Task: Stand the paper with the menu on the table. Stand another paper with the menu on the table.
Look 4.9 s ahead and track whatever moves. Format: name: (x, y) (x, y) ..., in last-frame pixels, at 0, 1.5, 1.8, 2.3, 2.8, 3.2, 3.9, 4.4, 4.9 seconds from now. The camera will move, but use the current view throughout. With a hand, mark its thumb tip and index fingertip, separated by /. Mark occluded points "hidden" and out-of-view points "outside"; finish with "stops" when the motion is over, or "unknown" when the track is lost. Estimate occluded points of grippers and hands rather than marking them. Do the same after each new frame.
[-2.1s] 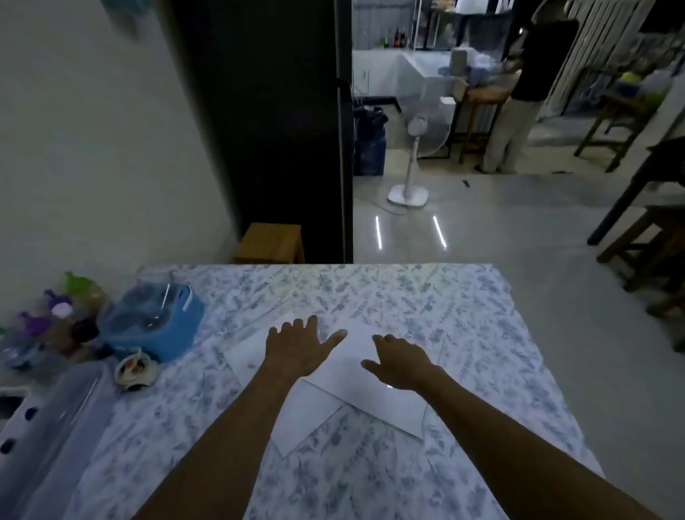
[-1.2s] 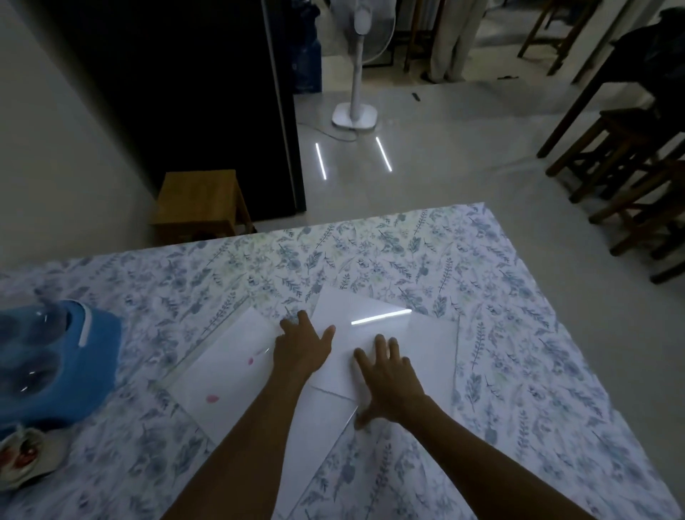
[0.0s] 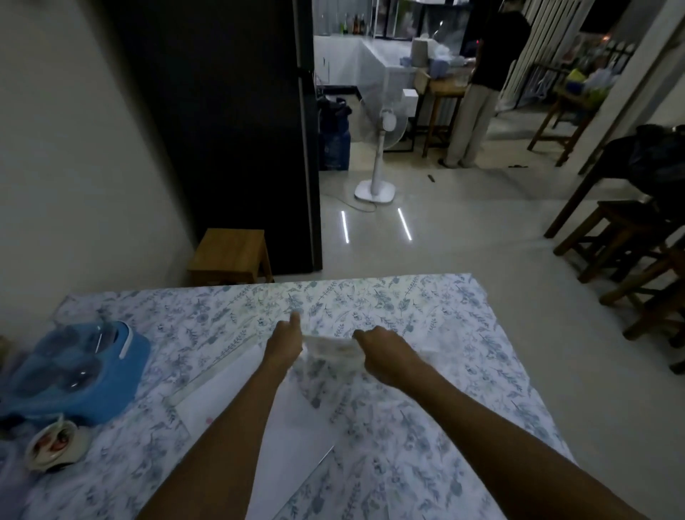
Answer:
Thai food menu in clear acrylic stand: (351, 348) (382, 336) stops
Chinese food menu in clear acrylic stand: (260, 423) (260, 423) (260, 423) (260, 423) (260, 423) (260, 423) (215, 393) (230, 396) (237, 373)
left hand: (294, 306)/(300, 330) (351, 326)/(331, 312) (350, 340)/(329, 320) (331, 379)/(308, 359) (235, 472)/(218, 454) (238, 475)/(221, 472) (146, 438)/(154, 422) (146, 401)/(161, 399) (167, 354)/(174, 356)
right hand: (368, 353)/(358, 339) (424, 334)/(424, 327) (423, 354)/(432, 349) (390, 387)/(399, 386) (278, 445)/(295, 426) (295, 451)/(315, 427) (268, 401)/(266, 387) (281, 373)/(277, 371) (276, 336)/(279, 337)

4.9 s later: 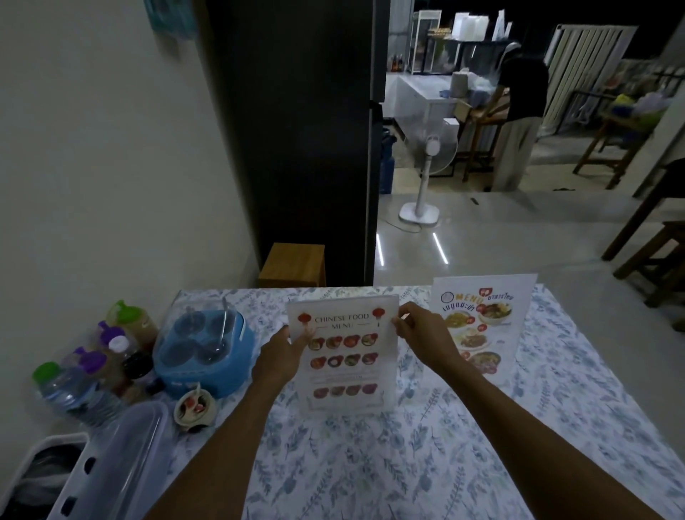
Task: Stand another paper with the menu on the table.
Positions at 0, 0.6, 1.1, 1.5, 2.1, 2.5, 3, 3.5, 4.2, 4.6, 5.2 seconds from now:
Thai food menu in clear acrylic stand: (483, 328) (483, 328) (483, 328) (483, 328) (483, 328) (469, 326) (501, 304) (535, 282) (522, 257) (520, 258) (530, 255)
Chinese food menu in clear acrylic stand: (346, 356) (345, 353) (348, 357) (331, 350) (339, 354) stops
left hand: (315, 324)/(306, 332) (323, 338)/(289, 303) (329, 301)/(297, 276) (398, 319)/(390, 319) (440, 350)/(424, 341) (447, 352)/(426, 350) (484, 323)/(458, 317) (509, 304)/(496, 296) (505, 281)/(492, 275) (508, 285)/(489, 277) (517, 277)/(491, 269)
right hand: (395, 317)/(396, 320) (392, 322)/(397, 316) (414, 323)/(421, 309) (446, 335)/(451, 322) (504, 359)/(518, 358) (496, 358)/(510, 351) (526, 328)/(529, 323) (561, 307)/(569, 305) (548, 282)/(557, 283) (554, 287)/(560, 287) (563, 282)/(567, 280)

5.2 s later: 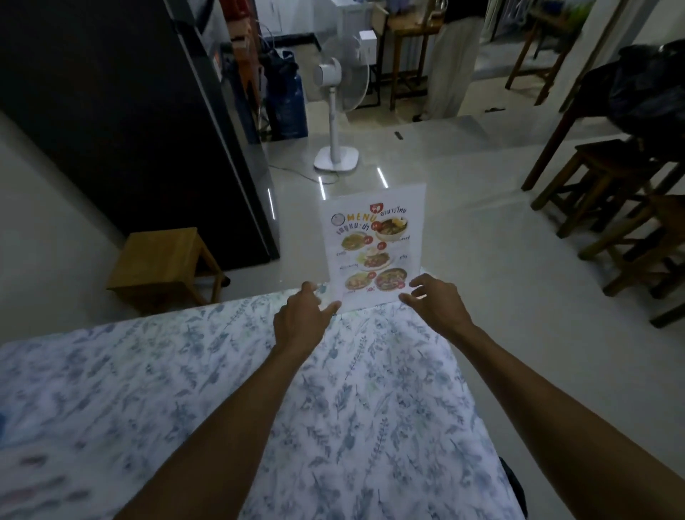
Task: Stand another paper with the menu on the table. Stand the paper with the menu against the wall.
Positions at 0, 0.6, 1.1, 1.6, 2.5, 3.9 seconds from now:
Chinese food menu in clear acrylic stand: (48, 485) (48, 485) (48, 485) (44, 491) (63, 469) outside
left hand: (339, 298)/(314, 285) (202, 430)/(185, 410) outside outside outside/(1, 508) outside
right hand: (400, 294)/(412, 285) (222, 419)/(242, 397) (114, 500)/(145, 459) outside/(110, 502) outside/(122, 502) outside

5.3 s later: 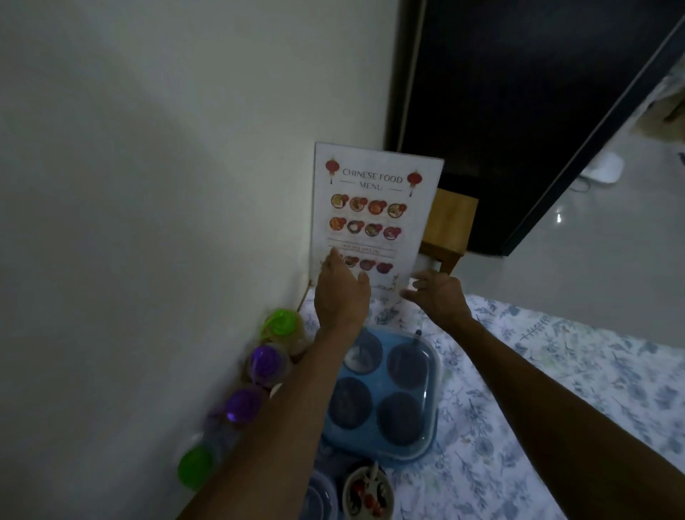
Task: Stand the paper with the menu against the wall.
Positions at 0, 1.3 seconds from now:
left hand: (364, 270)/(338, 250) (375, 285)/(344, 255)
right hand: (398, 293)/(412, 281) (408, 267)/(410, 256)

